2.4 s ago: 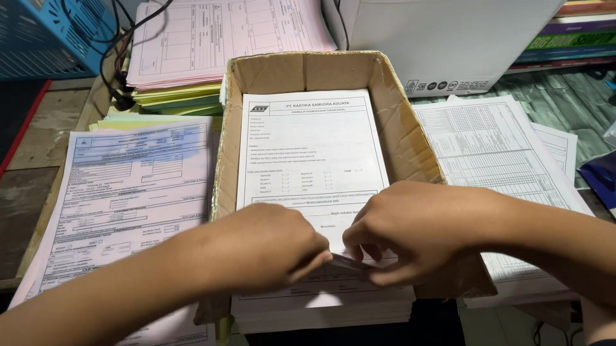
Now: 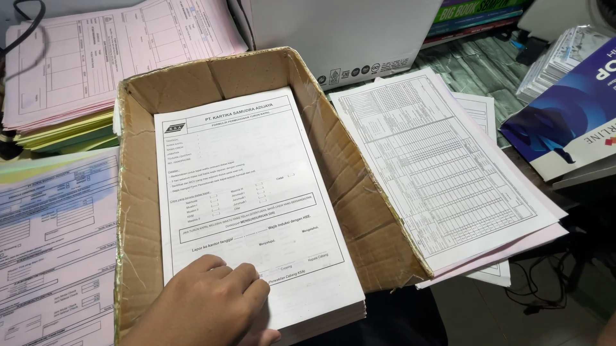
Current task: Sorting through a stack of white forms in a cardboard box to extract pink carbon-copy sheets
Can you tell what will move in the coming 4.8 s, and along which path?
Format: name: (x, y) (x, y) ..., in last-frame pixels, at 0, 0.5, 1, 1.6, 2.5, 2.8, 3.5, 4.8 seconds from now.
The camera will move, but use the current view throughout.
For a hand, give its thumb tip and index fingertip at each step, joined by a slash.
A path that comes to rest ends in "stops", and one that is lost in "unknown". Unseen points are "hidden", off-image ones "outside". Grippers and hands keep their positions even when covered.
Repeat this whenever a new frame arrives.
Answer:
bunch of white forms with pink copies: (248, 200) (248, 200) (247, 203) (238, 199) (235, 204) stops
left hand: (282, 322)/(245, 303) (273, 326)/(240, 299) (271, 328)/(243, 296) (271, 327)/(236, 305) (262, 302)/(230, 289) (270, 298)/(231, 288) (259, 267)/(247, 267) (251, 293)/(274, 250)

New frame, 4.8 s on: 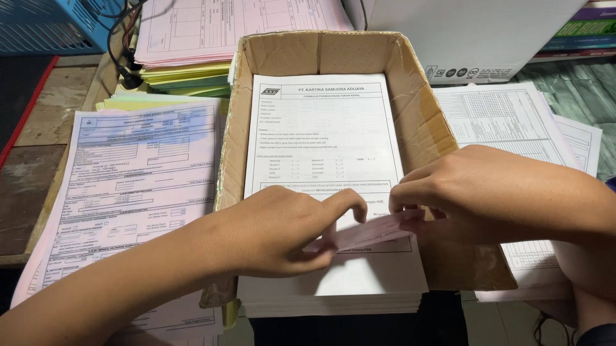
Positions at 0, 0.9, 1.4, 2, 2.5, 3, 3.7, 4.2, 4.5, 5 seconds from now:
bunch of white forms with pink copies: (324, 170) (321, 172) (329, 172) (327, 167) (326, 167) (321, 168) (319, 166) (337, 177) stops
stack of table-printed white and pink sheets: (510, 142) (510, 142) (510, 142) (528, 181) (520, 184) (514, 188) (508, 186) (514, 189) (509, 194) (501, 197)
left hand: (327, 254)/(357, 220) (332, 258)/(357, 240) (328, 250)/(338, 244) (322, 253)/(326, 241) (323, 254)/(323, 244) (297, 255)/(316, 245) (326, 265)/(316, 247) (471, 116)/(490, 95) (432, 122)/(479, 74) (405, 133)/(436, 94)
right hand: (406, 228)/(418, 228) (392, 229)/(402, 232) (508, 252)/(486, 181) (515, 303)/(493, 233) (527, 312)/(523, 219) (572, 272)/outside (560, 259)/(604, 218) (563, 257)/(597, 212) (566, 245)/(596, 206) (560, 242)/(592, 202)

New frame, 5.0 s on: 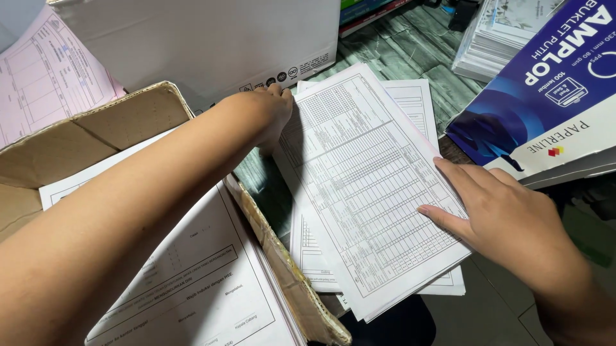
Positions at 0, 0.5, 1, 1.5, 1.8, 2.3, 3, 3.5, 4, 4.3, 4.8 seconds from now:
bunch of white forms with pink copies: (183, 274) (183, 274) (183, 274) (183, 274) (183, 274) (159, 268) (152, 274) (161, 270) (163, 269) (167, 263) (171, 260)
stack of table-printed white and pink sheets: (372, 185) (372, 186) (373, 185) (333, 202) stops
left hand: (266, 154)/(280, 100) (268, 156)/(278, 110) (266, 152)/(275, 114) (256, 109)/(258, 57) outside outside outside outside outside/(171, 343) outside/(189, 338) outside
right hand: (426, 216)/(439, 162) (433, 272)/(437, 168) (451, 279)/(432, 187) (405, 272)/(391, 216) (267, 311)/(257, 291) outside/(220, 331) (227, 320)/(208, 278) (216, 345)/(201, 292) (205, 323)/(195, 280) outside/(261, 331) outside/(279, 323)

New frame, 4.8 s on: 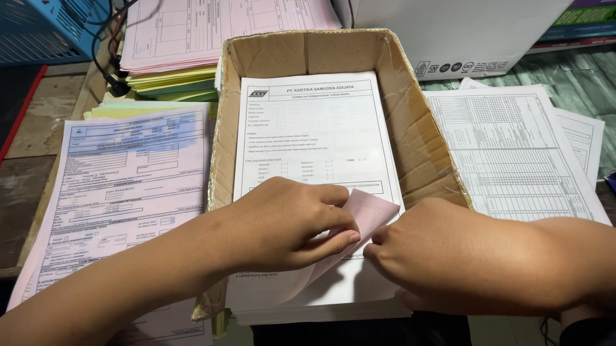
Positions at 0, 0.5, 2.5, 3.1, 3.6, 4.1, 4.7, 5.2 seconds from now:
left hand: (350, 237)/(335, 237) (349, 247)/(336, 245) (343, 266)/(334, 255) (344, 265)/(334, 250) (344, 266)/(329, 257) (344, 267)/(331, 257) (342, 266)/(322, 259) (351, 260)/(337, 248)

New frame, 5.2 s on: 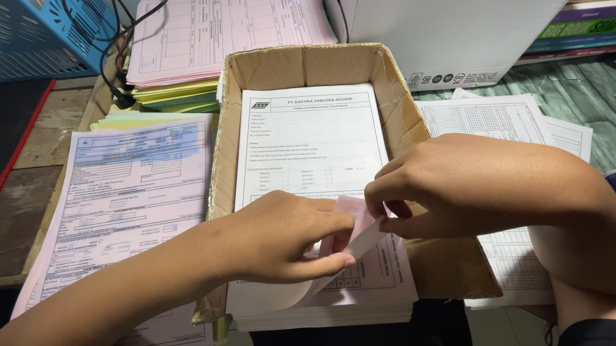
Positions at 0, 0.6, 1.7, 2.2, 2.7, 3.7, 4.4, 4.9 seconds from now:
left hand: (348, 262)/(335, 251) (343, 249)/(354, 204) (335, 250)/(347, 242) (340, 255)/(329, 256) (348, 255)/(327, 249) (340, 249)/(346, 244) (332, 229)/(349, 202) (329, 224)/(353, 192)
right hand: (390, 228)/(392, 226) (384, 225)/(395, 220) (391, 295)/(382, 266) (366, 236)/(373, 224) (381, 216)/(386, 210) (364, 206)/(374, 202) (378, 195)/(381, 189) (381, 199)/(380, 194)

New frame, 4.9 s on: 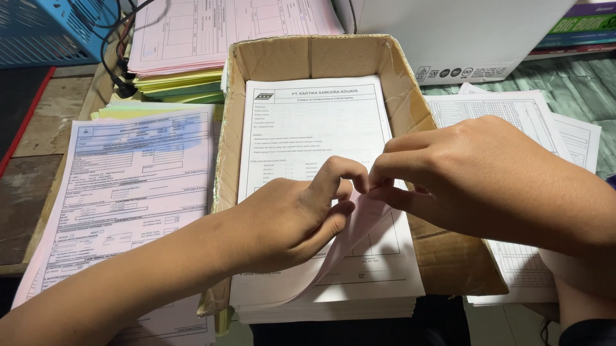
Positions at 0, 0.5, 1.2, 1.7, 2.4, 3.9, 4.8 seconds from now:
left hand: (335, 217)/(360, 185) (344, 219)/(362, 183) (347, 209)/(362, 184) (345, 262)/(351, 259) (343, 252)/(352, 251) (334, 257)/(344, 255) (356, 267)/(326, 253)
right hand: (388, 193)/(387, 188) (386, 193)/(385, 187) (371, 200)/(381, 200) (373, 216)/(397, 205) (395, 272)/(395, 256) (399, 297)/(378, 254) (394, 212)/(403, 208)

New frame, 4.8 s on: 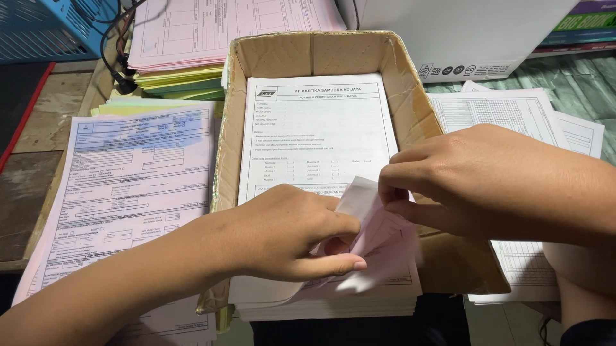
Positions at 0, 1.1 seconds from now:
left hand: (358, 266)/(328, 251) (343, 248)/(345, 248)
right hand: (396, 210)/(405, 206) (385, 191)/(380, 180)

